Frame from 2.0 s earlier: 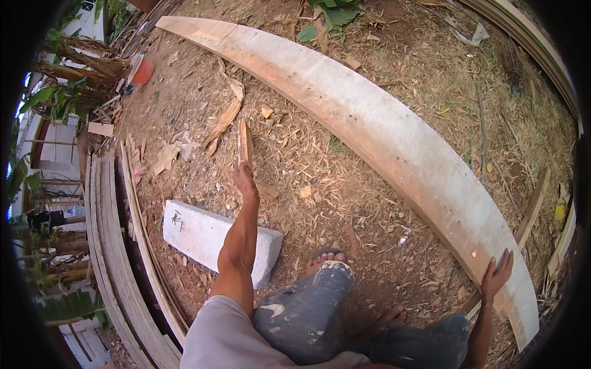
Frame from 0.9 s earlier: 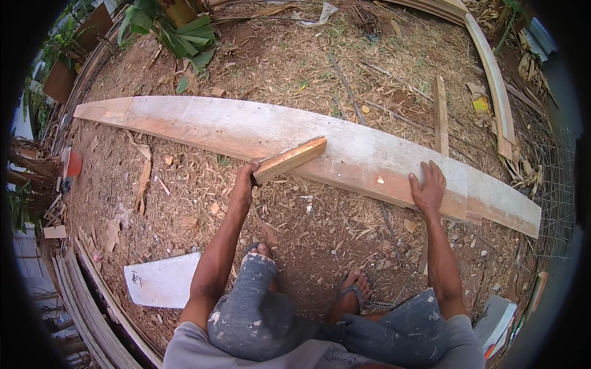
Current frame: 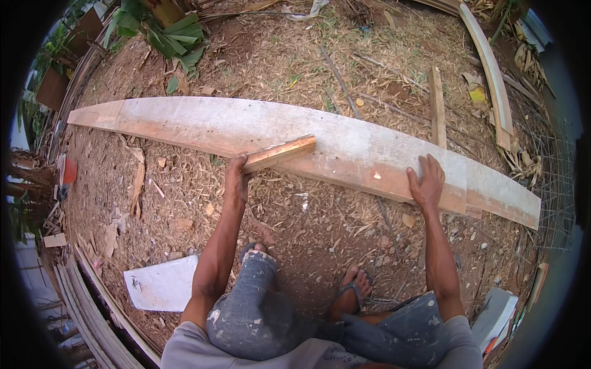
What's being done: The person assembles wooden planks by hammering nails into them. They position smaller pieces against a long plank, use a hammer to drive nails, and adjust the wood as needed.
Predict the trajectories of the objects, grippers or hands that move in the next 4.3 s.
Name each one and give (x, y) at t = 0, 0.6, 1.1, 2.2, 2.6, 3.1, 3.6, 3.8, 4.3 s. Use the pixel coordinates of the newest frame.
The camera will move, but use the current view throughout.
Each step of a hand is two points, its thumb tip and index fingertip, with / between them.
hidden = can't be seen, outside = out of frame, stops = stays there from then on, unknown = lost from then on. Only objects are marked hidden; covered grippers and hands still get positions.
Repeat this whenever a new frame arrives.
short light wooden block: (279, 154) (280, 154) (280, 154) (280, 156) (280, 155) (273, 148) (272, 149) (270, 150) (258, 156)
left hand: (241, 155)/(245, 152) (242, 154)/(246, 152) (242, 156)/(246, 153) (241, 153)/(244, 156) (238, 147)/(245, 154) (239, 150)/(249, 163) (238, 152)/(248, 162) (237, 153)/(247, 160) (230, 162)/(239, 165)

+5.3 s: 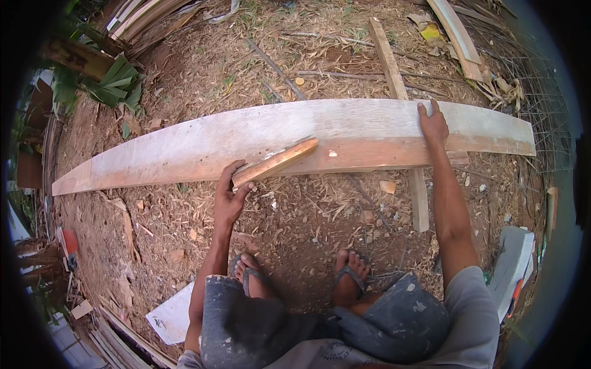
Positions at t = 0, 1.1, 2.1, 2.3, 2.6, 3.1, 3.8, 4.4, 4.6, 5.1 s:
short light wooden block: (275, 162) (276, 158) (267, 129) (276, 101) (270, 86) (260, 79) stops
left hand: (254, 184)/(244, 164) (251, 179)/(243, 156) (264, 129)/(249, 137) (264, 101)/(258, 111) (250, 107)/(243, 100) (163, 234)/(164, 236) (225, 26)/(223, 43) outside outside outside
right hand: (421, 105)/(433, 100) (420, 106)/(433, 101) (418, 114)/(431, 112) (425, 117)/(434, 120) (412, 126)/(431, 124) (341, 153)/(347, 156) (287, 15)/(342, 39) outside/(406, 14) outside/(398, 11) outside

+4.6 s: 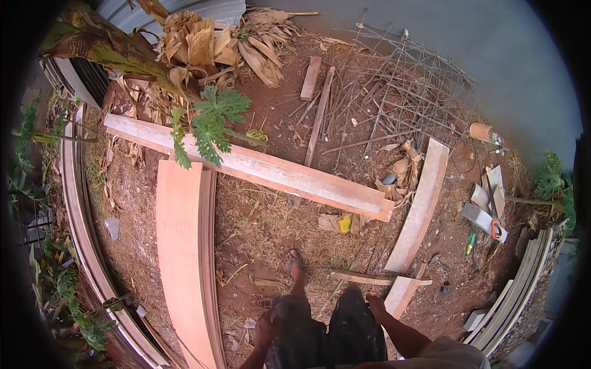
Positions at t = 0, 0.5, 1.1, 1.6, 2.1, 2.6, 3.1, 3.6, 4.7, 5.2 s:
short reddish board with nail: (311, 78) (311, 78) (311, 78) (309, 75) (320, 59) (362, 99) (397, 149) (406, 183) (455, 254) (493, 247)
left hand: (281, 317)/(274, 310) (272, 238)/(266, 228) (298, 108)/(292, 107) (303, 91)/(292, 95) (295, 71)/(302, 79) (337, 104)/(337, 114) (369, 147)/(360, 156) (378, 177)/(367, 179) (427, 248)/(421, 248) (467, 248)/(454, 253)
right hand: (364, 297)/(364, 297) (346, 280)/(345, 284) (335, 257)/(333, 263) (307, 264)/(311, 271) (300, 272)/(305, 280) (305, 265)/(306, 271) (299, 264)/(296, 270) (295, 255)/(287, 263) (415, 269)/(407, 258) (475, 262)/(467, 255)

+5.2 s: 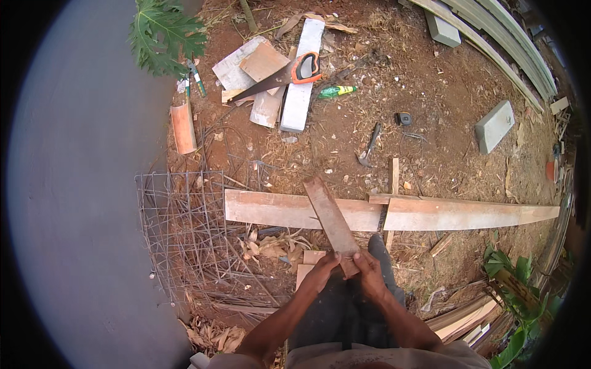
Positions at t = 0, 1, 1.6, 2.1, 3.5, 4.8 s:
short reddish board with nail: (332, 226) (393, 177) (437, 96) (413, 103) (443, 76) (471, 116)
claw hammer: (371, 145) (371, 145) (371, 145) (329, 154) (420, 129) (477, 143)
left hand: (338, 253)/(345, 250) (351, 157)/(370, 144) (428, 104)/(427, 91) (414, 111)/(405, 109) (441, 82)/(433, 73) (466, 110)/(466, 106)
right hand: (355, 253)/(347, 251) (429, 182)/(407, 187) (381, 167)/(375, 165) (326, 157)/(321, 154) (422, 128)/(415, 132) (475, 141)/(473, 145)

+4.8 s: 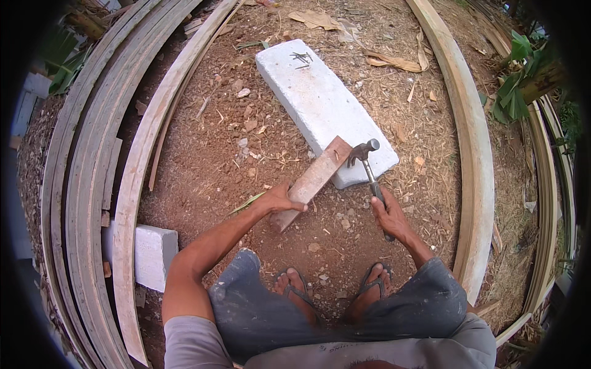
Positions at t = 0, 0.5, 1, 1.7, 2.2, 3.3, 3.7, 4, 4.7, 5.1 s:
short reddish board with nail: (311, 183) (301, 191) (291, 199) (296, 195) (293, 194) (294, 191) (294, 190) (291, 193) (315, 176) (315, 179)
claw hammer: (372, 181) (382, 180) (390, 169) (366, 176) (367, 188) (447, 230) (440, 154) (361, 192) (398, 202) (397, 221)
left hand: (305, 210)/(290, 185) (297, 192)/(290, 204) (287, 192)/(274, 197) (291, 187)/(281, 202) (289, 184)/(276, 196) (288, 184)/(280, 198) (290, 181)/(279, 194) (292, 181)/(280, 191) (306, 196)/(293, 180) (304, 204)/(292, 173)
right hand: (374, 200)/(374, 190) (372, 203)/(368, 202) (390, 193)/(381, 189) (371, 195)/(373, 196) (368, 200)/(376, 209) (502, 218)/(476, 185) (424, 188)/(410, 184) (361, 204)/(368, 210) (400, 231)/(401, 199) (415, 230)/(396, 217)

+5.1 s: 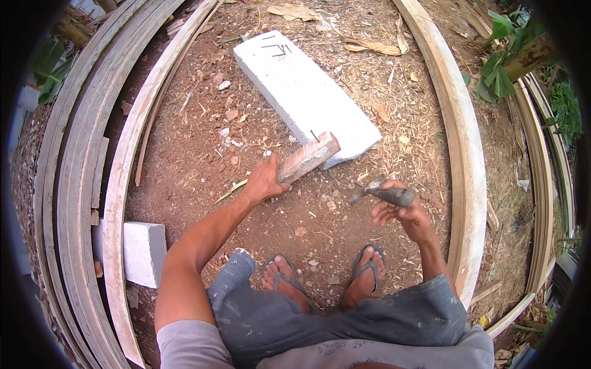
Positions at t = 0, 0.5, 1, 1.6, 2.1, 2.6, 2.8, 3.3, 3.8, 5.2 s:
short light wooden block: (492, 218) (492, 218) (492, 218) (492, 218) (492, 218) (492, 218) (492, 218) (492, 218) (486, 212) (387, 201)
short reddish board with nail: (297, 163) (304, 189) (315, 183) (353, 183) (358, 208) (359, 212) (361, 214) (358, 227) (363, 211) (363, 217)
claw hammer: (380, 193) (396, 205) (402, 185) (394, 196) (429, 207) (420, 192) (415, 177) (419, 183) (371, 191) (409, 151)
left hand: (288, 189)/(274, 159) (302, 213)/(286, 184) (331, 204)/(304, 177) (342, 226)/(341, 205) (366, 214)/(357, 197) (361, 213)/(354, 202) (364, 213)/(356, 201) (403, 193)/(396, 178) (383, 191)/(376, 191) (431, 145)/(414, 151)
right hand: (401, 201)/(380, 190) (420, 190)/(402, 192) (434, 160)/(413, 167) (386, 188)/(387, 201) (452, 172)/(429, 192) (447, 152)/(435, 168) (436, 136)/(428, 155) (416, 171)/(409, 176) (485, 218)/(493, 213) (381, 219)/(390, 194)

